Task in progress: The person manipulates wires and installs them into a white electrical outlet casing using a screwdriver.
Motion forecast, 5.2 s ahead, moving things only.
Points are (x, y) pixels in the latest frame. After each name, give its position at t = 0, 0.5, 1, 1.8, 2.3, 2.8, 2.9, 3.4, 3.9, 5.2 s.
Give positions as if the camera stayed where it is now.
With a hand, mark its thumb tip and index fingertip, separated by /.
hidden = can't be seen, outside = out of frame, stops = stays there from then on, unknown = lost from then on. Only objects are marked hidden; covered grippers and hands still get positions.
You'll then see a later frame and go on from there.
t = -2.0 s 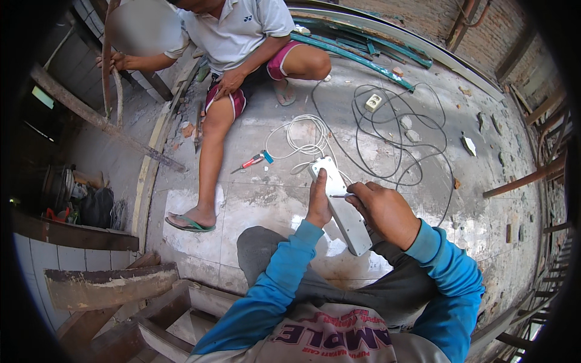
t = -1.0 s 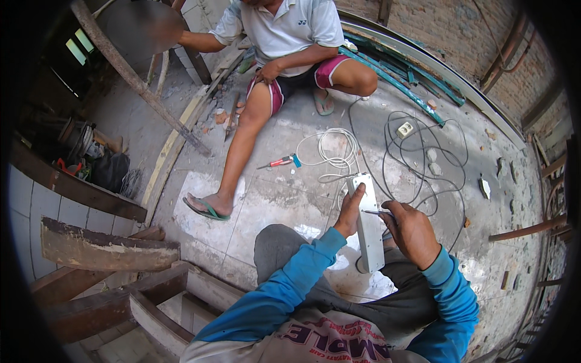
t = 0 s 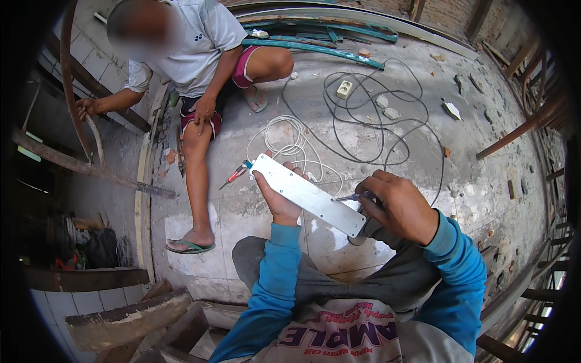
small purple screwdriver: (355, 197) (349, 195) (343, 200) stops
left hand: (251, 174)/(270, 153) (255, 173)/(269, 152) (268, 175)/(271, 152) (280, 169)/(281, 154) (274, 168)/(288, 165) (275, 168)/(290, 165) (271, 168)/(288, 164) (265, 169)/(286, 164) (265, 169)/(282, 160) (266, 168)/(277, 152)
right hand: (365, 203)/(365, 193) (356, 199)/(360, 192) (348, 203)/(355, 200) (350, 206)/(352, 199) (347, 206)/(354, 199) (348, 204)/(351, 196) (351, 206)/(354, 198) (349, 204)/(353, 198) (345, 202)/(350, 195) (349, 201)/(348, 191)

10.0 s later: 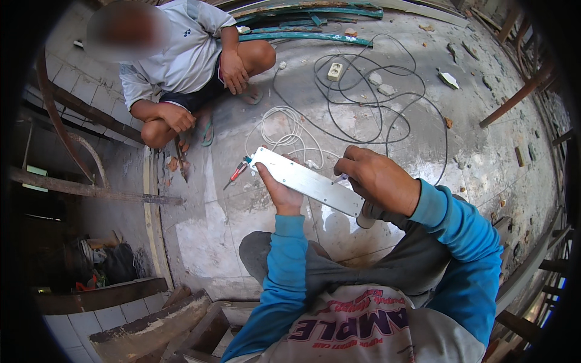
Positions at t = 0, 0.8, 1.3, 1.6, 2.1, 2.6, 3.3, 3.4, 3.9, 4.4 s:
small purple screwdriver: (341, 178) (345, 176) (341, 192) (339, 196) (343, 191) (338, 198) (338, 197) (338, 200) (335, 202) (332, 199)
left hand: (254, 166)/(265, 148) (260, 164)/(280, 153) (252, 168)/(263, 147) (256, 168)/(273, 149) (274, 160)/(272, 148) (276, 159)/(275, 146) (272, 155)/(281, 150) (278, 153)/(289, 151) (313, 164)/(310, 152) (301, 167)/(295, 151)
right hand: (348, 181)/(343, 167) (359, 180)/(347, 169) (359, 195)/(348, 185) (350, 200)/(346, 192) (350, 184)/(353, 191) (348, 203)/(346, 195) (344, 194)/(341, 195) (345, 195)/(343, 198) (345, 207)/(341, 200) (338, 206)/(341, 202)

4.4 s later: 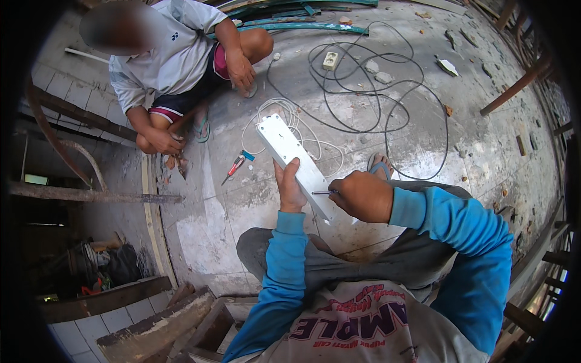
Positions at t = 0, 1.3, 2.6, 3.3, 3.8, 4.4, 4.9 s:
white power strip casing: (299, 167) (291, 165) stops
small purple screwdriver: (329, 192) (320, 189) (326, 182) (321, 181) (322, 181) (324, 182) (327, 180)
left hand: (296, 160)/(290, 144) (287, 159)/(274, 144) (287, 157)/(273, 144) (283, 158)/(271, 145) (287, 157)/(273, 144) stops
right hand: (336, 200)/(339, 195) (332, 196)/(333, 187) (332, 179)/(330, 168) (331, 183)/(333, 175) stops

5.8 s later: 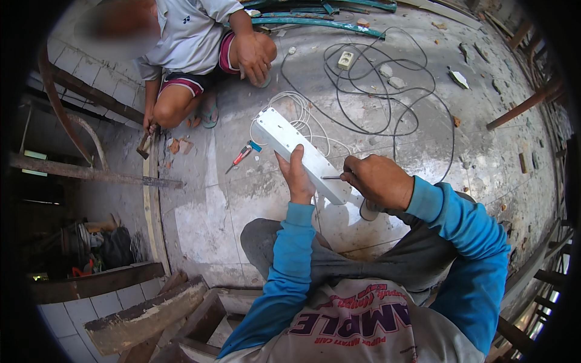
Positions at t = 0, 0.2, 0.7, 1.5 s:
right hand: (353, 181)/(353, 171) (346, 178)/(346, 167) (348, 177)/(344, 163) (348, 174)/(352, 169)

